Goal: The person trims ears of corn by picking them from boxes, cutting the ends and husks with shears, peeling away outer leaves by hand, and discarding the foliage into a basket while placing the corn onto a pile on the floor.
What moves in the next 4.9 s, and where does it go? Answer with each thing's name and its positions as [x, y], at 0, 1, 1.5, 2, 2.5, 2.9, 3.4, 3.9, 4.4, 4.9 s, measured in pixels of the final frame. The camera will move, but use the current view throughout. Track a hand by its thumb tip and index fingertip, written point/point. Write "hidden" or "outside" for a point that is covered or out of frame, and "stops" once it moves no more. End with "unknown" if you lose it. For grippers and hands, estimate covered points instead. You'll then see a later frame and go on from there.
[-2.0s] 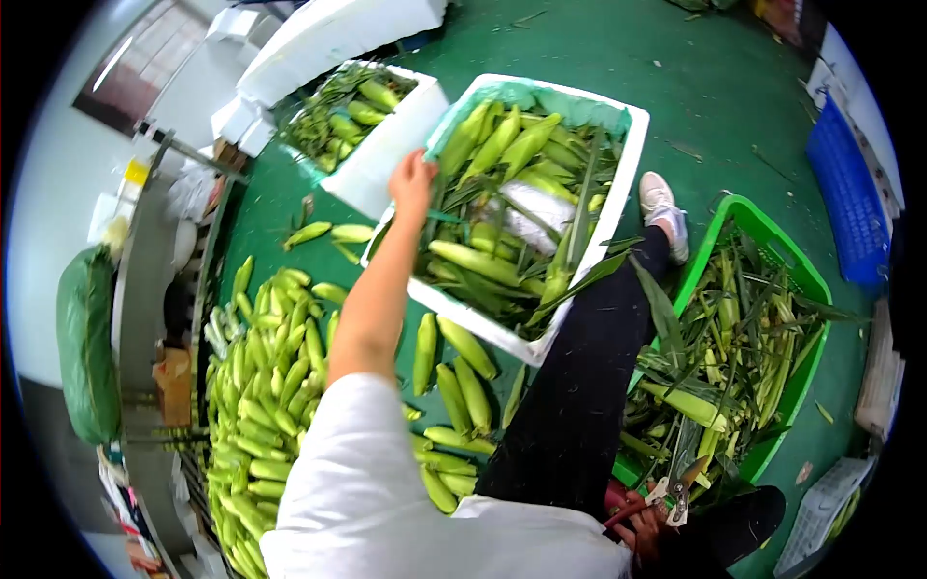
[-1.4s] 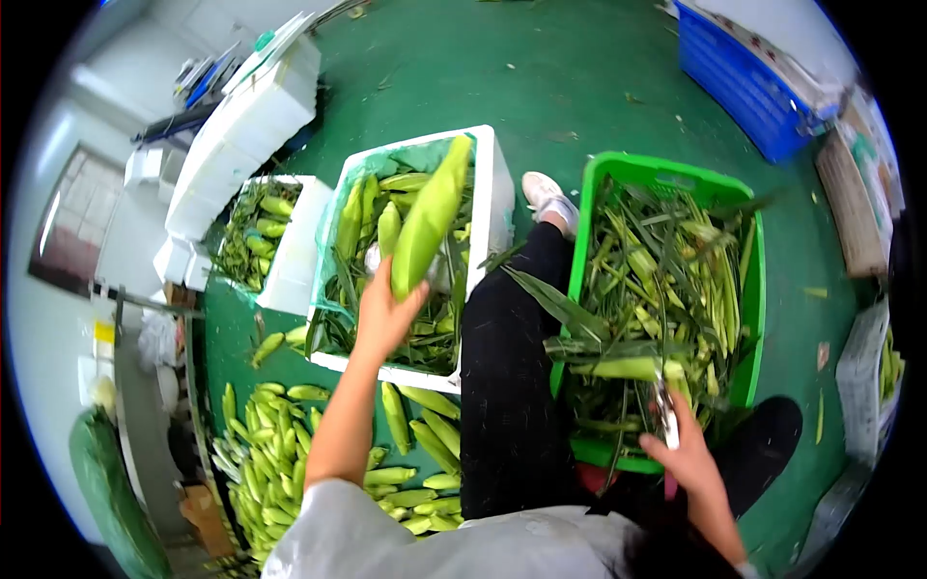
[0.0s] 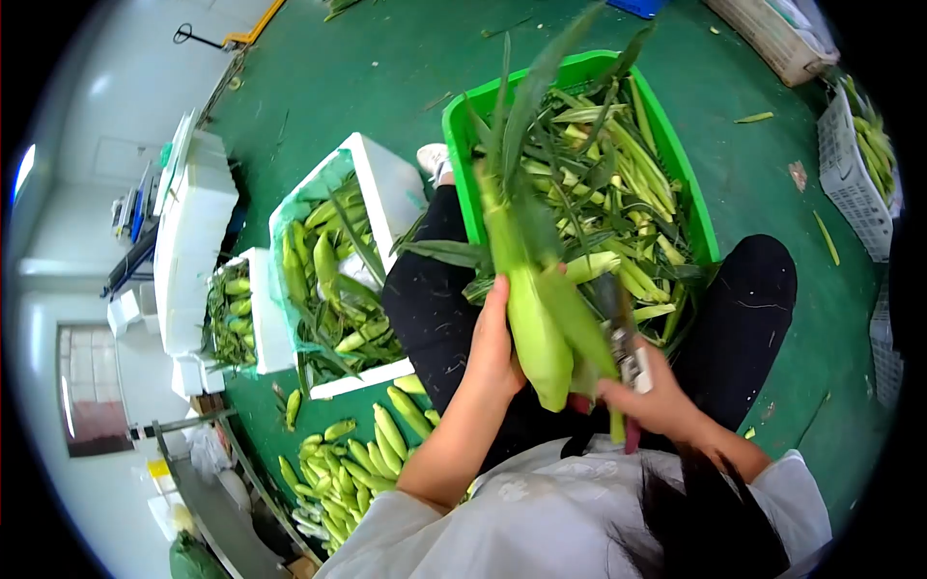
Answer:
pruning shears with pink handles: [627, 355] [639, 385] [656, 327] [621, 334] [554, 341] [565, 350] [613, 342] [551, 315] [621, 294] [638, 320]
ear of corn in green husk: [533, 311] [539, 349] [545, 344] [535, 345] [432, 383] [363, 578] hidden hidden hidden hidden
ear of corn in green husk: hidden hidden hidden hidden hidden [314, 268] [335, 252] [295, 240] [566, 296] [553, 280]
left hand: [493, 279]/[530, 263] [527, 378]/[539, 316] [538, 371]/[551, 318] [557, 369]/[546, 311] [446, 410]/[414, 381] [348, 569]/[354, 557] [385, 237]/[379, 240] [344, 277]/[337, 255] [526, 316]/[540, 297] [479, 293]/[537, 281]
right hand: [603, 377]/[607, 332] [622, 432]/[609, 369] [623, 359]/[619, 341] [580, 368]/[574, 339] [544, 368]/[529, 341] [563, 370]/[555, 363] [606, 355]/[597, 350] [540, 359]/[535, 296] [611, 324]/[619, 295] [620, 375]/[608, 307]

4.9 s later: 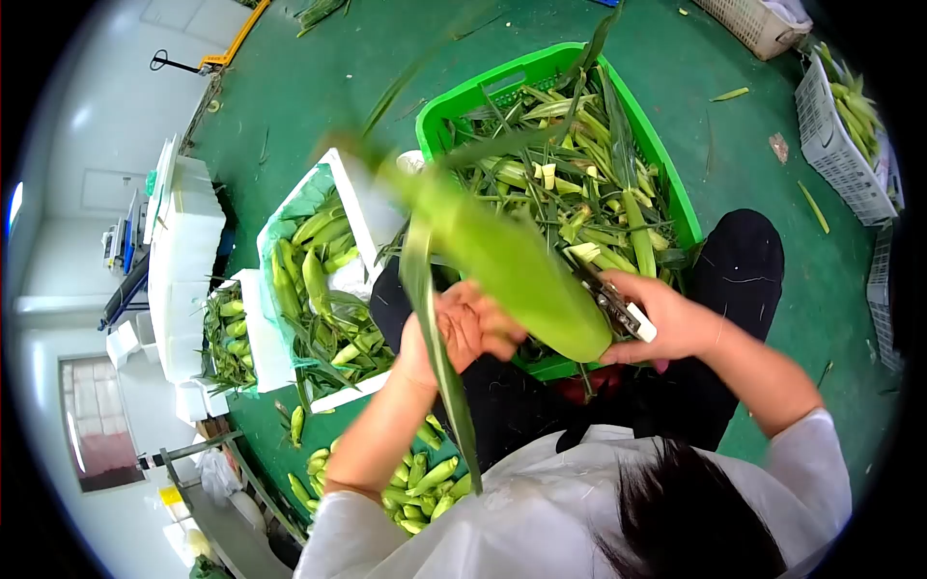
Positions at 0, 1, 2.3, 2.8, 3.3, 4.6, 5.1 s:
pruning shears with pink handles: [616, 307] [594, 325] [595, 320] [588, 248] [613, 310] [588, 355] [641, 287]
ear of corn in green husk: [519, 275] [487, 271] [364, 426] [330, 510] hidden hidden hidden
ear of corn in green husk: [314, 281] [314, 281] [314, 281] [314, 281] [317, 262] [489, 303] [476, 337]
left hand: [453, 294]/[511, 277] [520, 306]/[488, 265] [363, 443]/[408, 412] [340, 520]/[341, 513] [325, 275]/[327, 277] [479, 347]/[484, 298] [443, 314]/[484, 281]
right hand: [602, 363]/[585, 296] [576, 368]/[587, 294] [589, 341]/[576, 338] [561, 266]/[564, 235] [597, 336]/[595, 303] [579, 386]/[582, 322] [624, 313]/[633, 258]

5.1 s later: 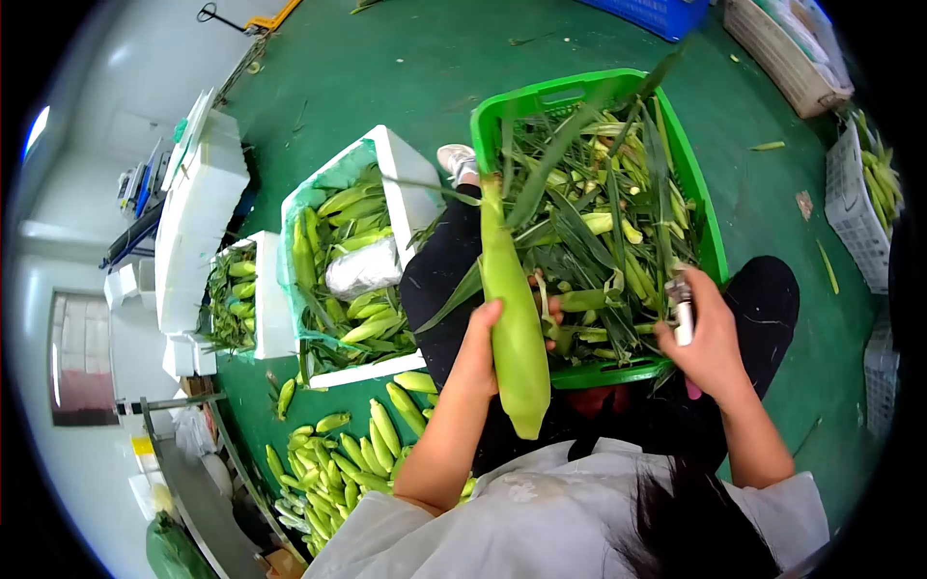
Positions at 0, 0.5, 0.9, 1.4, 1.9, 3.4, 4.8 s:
pruning shears with pink handles: [681, 307] [653, 316] [674, 362] [589, 295] [606, 290] [580, 291] [727, 215]
ear of corn in green husk: [516, 333] [552, 358] [581, 367] [535, 350] [352, 536] hidden hidden
ear of corn in green husk: [303, 256] [303, 256] [303, 256] [303, 256] [303, 256] [502, 323] hidden
left hand: [498, 302]/[534, 278] [563, 362]/[584, 332] [575, 371]/[603, 344] [530, 330]/[545, 309] [331, 537]/[343, 524] [472, 398]/[482, 352] [593, 322]/[599, 266]
right hand: [662, 329]/[676, 279] [646, 361]/[639, 329] [661, 395]/[643, 349] [569, 333]/[572, 290] [611, 274]/[610, 256] [577, 339]/[573, 269] [720, 250]/[739, 224]

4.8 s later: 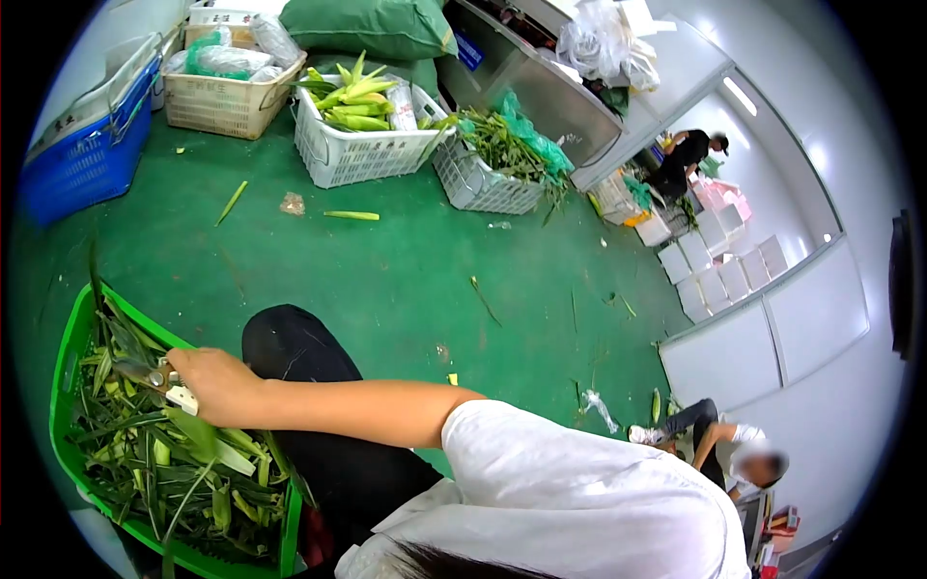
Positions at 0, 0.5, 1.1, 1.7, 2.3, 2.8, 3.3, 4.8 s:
pruning shears with pink handles: [162, 381] [207, 502] [220, 525] [193, 467] [228, 516] [198, 505] [179, 546] [289, 504]
ear of corn in green husk: hidden [163, 528] [189, 566] [194, 578] outside outside outside hidden
right hand: [186, 408]/[175, 373] [229, 551]/[188, 508] [251, 554]/[220, 535] [207, 485]/[169, 444] [268, 549]/[248, 538] [216, 548]/[204, 529] outside/[188, 571] [294, 513]/[290, 510]

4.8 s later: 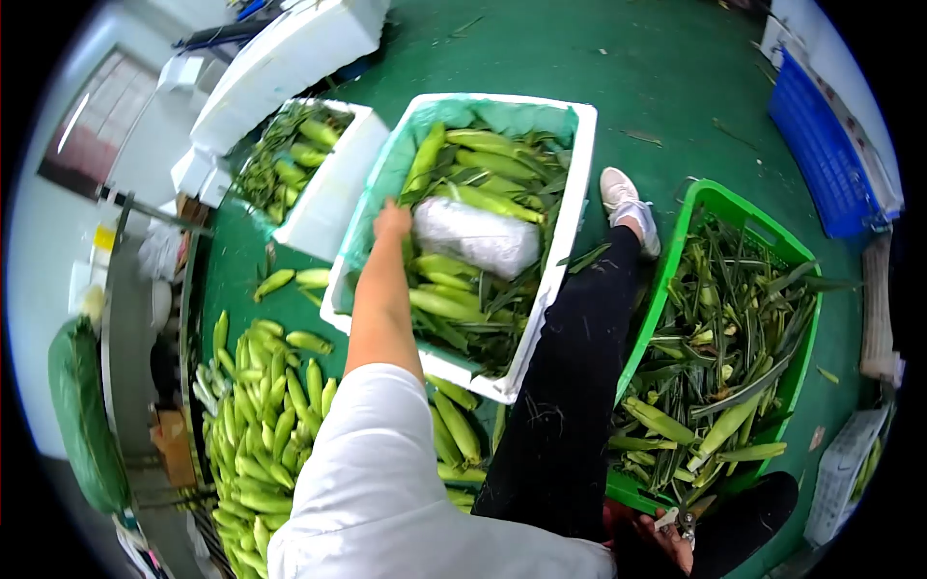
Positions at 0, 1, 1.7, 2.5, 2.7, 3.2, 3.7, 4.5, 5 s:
pruning shears with pink handles: [678, 521] [730, 493] [745, 497] [799, 473] [809, 467] [788, 542] [743, 485] [800, 484] [780, 510]
ear of corn in green husk: [423, 159] [630, 367] [685, 473] [706, 443] [709, 444] [686, 350] [678, 397] [739, 461] [730, 483]
left hand: [408, 203]/[394, 202] [685, 412]/[697, 382] [707, 528]/[719, 465] [693, 512]/[733, 464] [708, 509]/[719, 463] [772, 451]/[766, 393] [749, 441]/[744, 421] [684, 469]/[681, 447] [749, 492]/[733, 498]
right hand: [674, 529]/[663, 511] [704, 523]/[729, 459] [730, 518]/[741, 494] [781, 490]/[789, 459] [791, 482]/[798, 450] [768, 569]/[783, 515] [721, 505]/[741, 475] [778, 497]/[787, 472] [758, 516]/[769, 491]

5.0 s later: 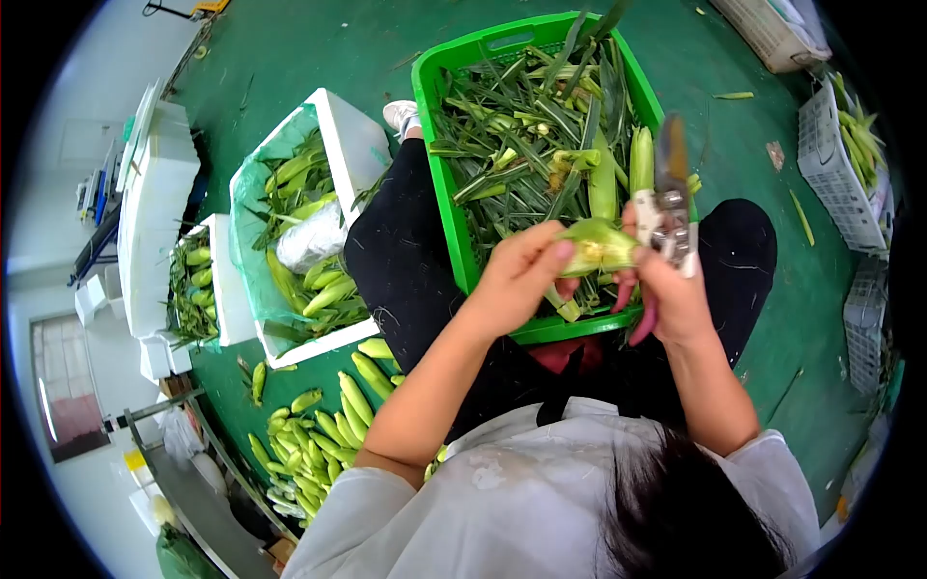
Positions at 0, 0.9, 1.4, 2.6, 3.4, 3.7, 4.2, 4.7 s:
pruning shears with pink handles: [668, 227] [461, 319] [550, 332] [669, 153] [662, 214] [679, 207] [608, 269] [632, 271]
ear of corn in green husk: [594, 248] [319, 516] hidden hidden hidden hidden hidden hidden
ear of corn in green husk: [284, 279] [284, 279] [275, 277] [448, 83] [532, 218] [532, 232] [516, 219] [466, 182]
left hand: [571, 239]/[576, 259] [324, 509]/[336, 506] [279, 285]/[269, 293] [425, 122]/[476, 106] [504, 244]/[530, 260] [541, 255]/[529, 229] [470, 192]/[493, 192] [492, 200]/[447, 165]
right hand: [629, 254]/[623, 220] [458, 361]/[447, 328] [524, 371]/[510, 347] [651, 215]/[664, 110] [653, 257]/[651, 249] [690, 220]/[699, 171] [590, 309]/[594, 257] [608, 306]/[629, 228]

